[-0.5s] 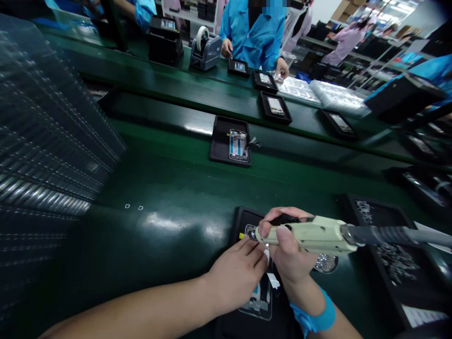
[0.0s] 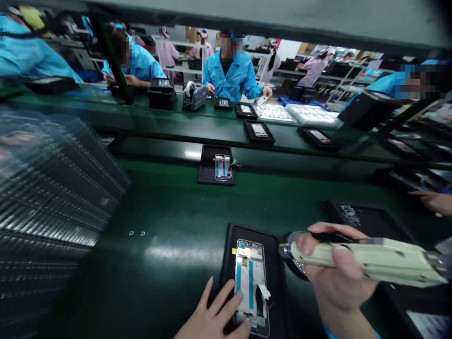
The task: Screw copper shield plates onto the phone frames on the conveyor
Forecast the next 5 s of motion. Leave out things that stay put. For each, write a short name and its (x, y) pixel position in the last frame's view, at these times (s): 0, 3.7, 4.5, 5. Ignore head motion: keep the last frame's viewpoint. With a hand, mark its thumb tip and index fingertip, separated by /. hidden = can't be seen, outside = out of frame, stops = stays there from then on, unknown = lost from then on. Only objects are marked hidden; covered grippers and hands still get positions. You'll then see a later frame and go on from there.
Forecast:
pale green electric screwdriver: (371, 260) (357, 220) stops
black tray with phone frame: (251, 284) (225, 166) stops
black tray with phone frame: hidden (256, 288) (247, 298) (247, 298)
left hand: (242, 338)/(250, 315) (258, 306)/(246, 298) (254, 258)/(248, 259) (258, 273)/(260, 275)

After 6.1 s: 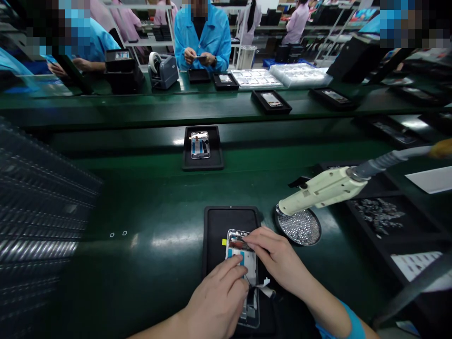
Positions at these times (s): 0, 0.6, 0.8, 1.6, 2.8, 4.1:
pale green electric screwdriver: (323, 189) (323, 189) (323, 189) (322, 187) (337, 204) (272, 223)
copper shield plate: (239, 242) (240, 243) (240, 241) (249, 236) stops
left hand: (240, 293)/(248, 291) (250, 289)/(253, 259) (250, 288)/(251, 258) (243, 256)/(246, 237) (245, 253)/(251, 235) (256, 271)/(261, 254)
right hand: (251, 241)/(241, 242) (258, 248)/(239, 232) (254, 243)/(236, 228) (288, 193)/(317, 167) (304, 200)/(313, 190) (253, 223)/(254, 205)

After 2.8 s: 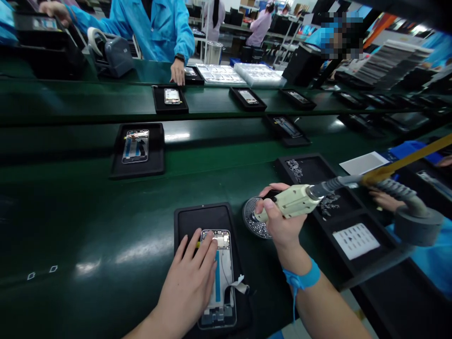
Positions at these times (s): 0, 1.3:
pale green electric screwdriver: (291, 202) (218, 241)
left hand: (213, 262)/(219, 240) (225, 279)/(230, 259)
right hand: (264, 199)/(272, 188) (214, 234)/(213, 215)

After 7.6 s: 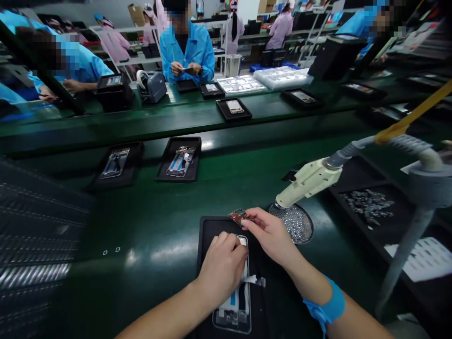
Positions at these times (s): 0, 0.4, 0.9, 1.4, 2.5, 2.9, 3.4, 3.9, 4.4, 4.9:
pale green electric screwdriver: (309, 181) (309, 181) (309, 181) (309, 181) (317, 181) (315, 199) (310, 200) (308, 202) (266, 221) (241, 228)
copper shield plate: (239, 217) (230, 244) (230, 245) (231, 245) (241, 240) stops
left hand: (241, 252)/(245, 255) (230, 281)/(239, 280) (229, 286)/(237, 284) (238, 290)/(241, 265) (241, 263)/(243, 243) (240, 265)/(248, 249) (236, 267)/(250, 252) (238, 271)/(250, 255) (249, 278)/(253, 257) (250, 278)/(255, 257)
right hand: (243, 220)/(240, 219) (240, 240)/(233, 242) (239, 244)/(230, 245) (251, 257)/(229, 245) (288, 180)/(303, 159) (284, 194)/(294, 185) (280, 197)/(290, 187) (279, 198)/(289, 190) (252, 215)/(260, 200) (230, 225)/(234, 210)

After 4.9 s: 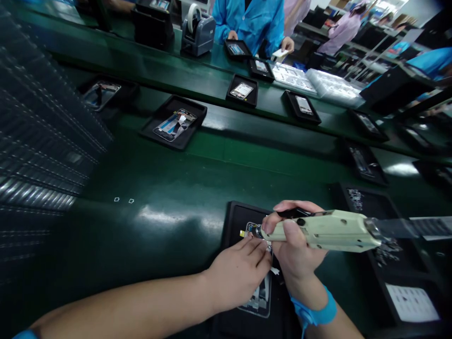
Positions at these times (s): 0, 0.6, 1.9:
pale green electric screwdriver: (323, 231) (321, 232) (427, 259)
black tray with phone frame: (254, 268) (254, 268) (248, 247)
copper shield plate: (258, 234) (258, 234) (249, 226)
left hand: (264, 271)/(270, 254) (264, 272)/(270, 255) (240, 288)/(263, 275)
right hand: (283, 219)/(295, 206) (280, 220)/(293, 207) (380, 234)/(377, 225)

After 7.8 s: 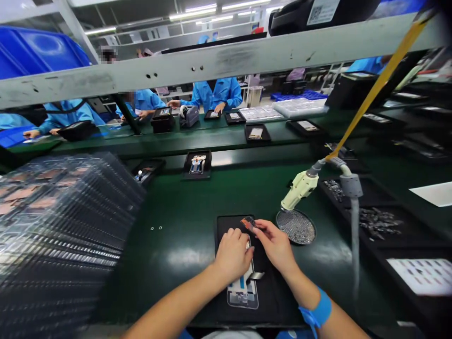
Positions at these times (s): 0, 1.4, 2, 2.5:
copper shield plate: (248, 224) (237, 242) stops
left hand: (250, 249)/(247, 245) (238, 280)/(241, 281) (249, 285)/(249, 255) (246, 282)/(248, 256)
right hand: (253, 228)/(252, 224) (245, 242)/(239, 242) (250, 248)/(237, 234) (250, 251)/(235, 239)

